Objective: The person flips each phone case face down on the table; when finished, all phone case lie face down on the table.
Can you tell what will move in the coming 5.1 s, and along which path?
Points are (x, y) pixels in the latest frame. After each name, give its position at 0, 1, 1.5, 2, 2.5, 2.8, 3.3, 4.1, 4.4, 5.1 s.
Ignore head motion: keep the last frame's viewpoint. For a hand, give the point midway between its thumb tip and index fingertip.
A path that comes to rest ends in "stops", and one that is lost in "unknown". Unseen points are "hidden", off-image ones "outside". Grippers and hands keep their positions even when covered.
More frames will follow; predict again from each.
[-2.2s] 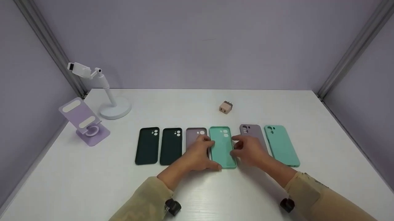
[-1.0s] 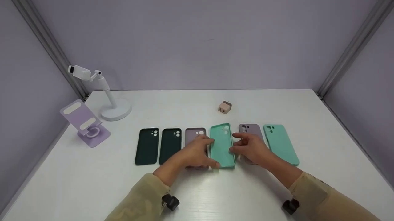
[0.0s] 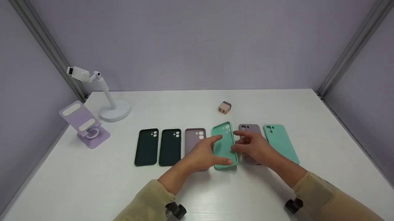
left hand: (227, 146) (230, 145) (230, 144) (227, 143) (225, 139) (221, 136) (218, 134) (215, 134) stops
right hand: (233, 139) (229, 136) (227, 136) (226, 135) (225, 135) (223, 137) (220, 142) (220, 142) (225, 139) (233, 134)

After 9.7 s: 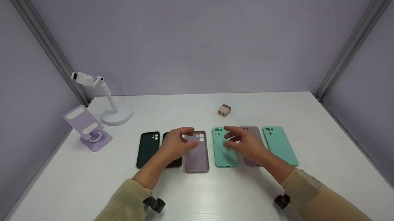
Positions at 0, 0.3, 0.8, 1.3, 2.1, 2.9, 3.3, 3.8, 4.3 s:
left hand: (197, 135) (191, 138) (190, 142) (190, 143) (191, 147) (190, 147) (190, 146) (189, 145) (191, 143)
right hand: (224, 135) (214, 138) (208, 143) (206, 146) stops

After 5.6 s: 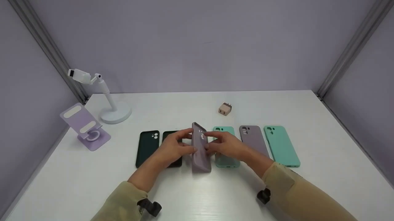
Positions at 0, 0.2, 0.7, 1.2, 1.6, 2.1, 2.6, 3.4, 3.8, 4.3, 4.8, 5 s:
mauve phone case: (201, 147) (202, 147) (205, 147) (207, 148) (208, 147) (210, 146) (213, 148) (206, 140) (202, 139) (201, 139) (200, 143) (200, 144)
left hand: (196, 137) (198, 137) (205, 136) (208, 138) (209, 138) (210, 140) (212, 141) (200, 134) (196, 133) (194, 133) (194, 136) (194, 138)
right hand: (206, 138) (206, 135) (206, 133) (208, 131) (208, 130) (210, 131) (214, 131) (214, 128) (213, 129) (211, 131) (210, 136) (210, 137)

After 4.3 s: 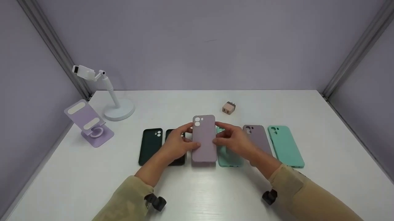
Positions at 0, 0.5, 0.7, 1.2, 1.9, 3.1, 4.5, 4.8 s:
mauve phone case: (204, 138) (204, 141) (204, 143) (204, 144) stops
left hand: (198, 132) (197, 135) (197, 136) (197, 138) (197, 138) (196, 139) (171, 134) (170, 136)
right hand: (215, 130) (213, 135) (213, 136) (213, 138) (212, 139) (212, 139) (187, 134) (185, 138)

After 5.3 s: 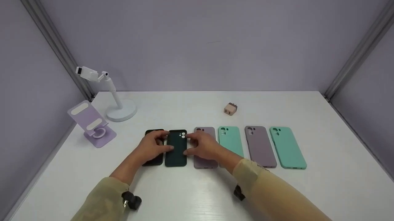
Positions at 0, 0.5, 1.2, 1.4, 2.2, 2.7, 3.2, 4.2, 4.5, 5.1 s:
dark green phone case: (176, 148) (176, 148) (176, 148) (176, 147) (178, 145) (179, 144) (180, 144) (185, 144) stops
left hand: (172, 138) (171, 140) (170, 139) (170, 138) (172, 134) (175, 132) (177, 131) (184, 133) (186, 134) (190, 137)
right hand: (185, 143) (186, 143) (186, 143) (186, 143) (186, 144) (186, 143) (185, 144) (188, 133) stops

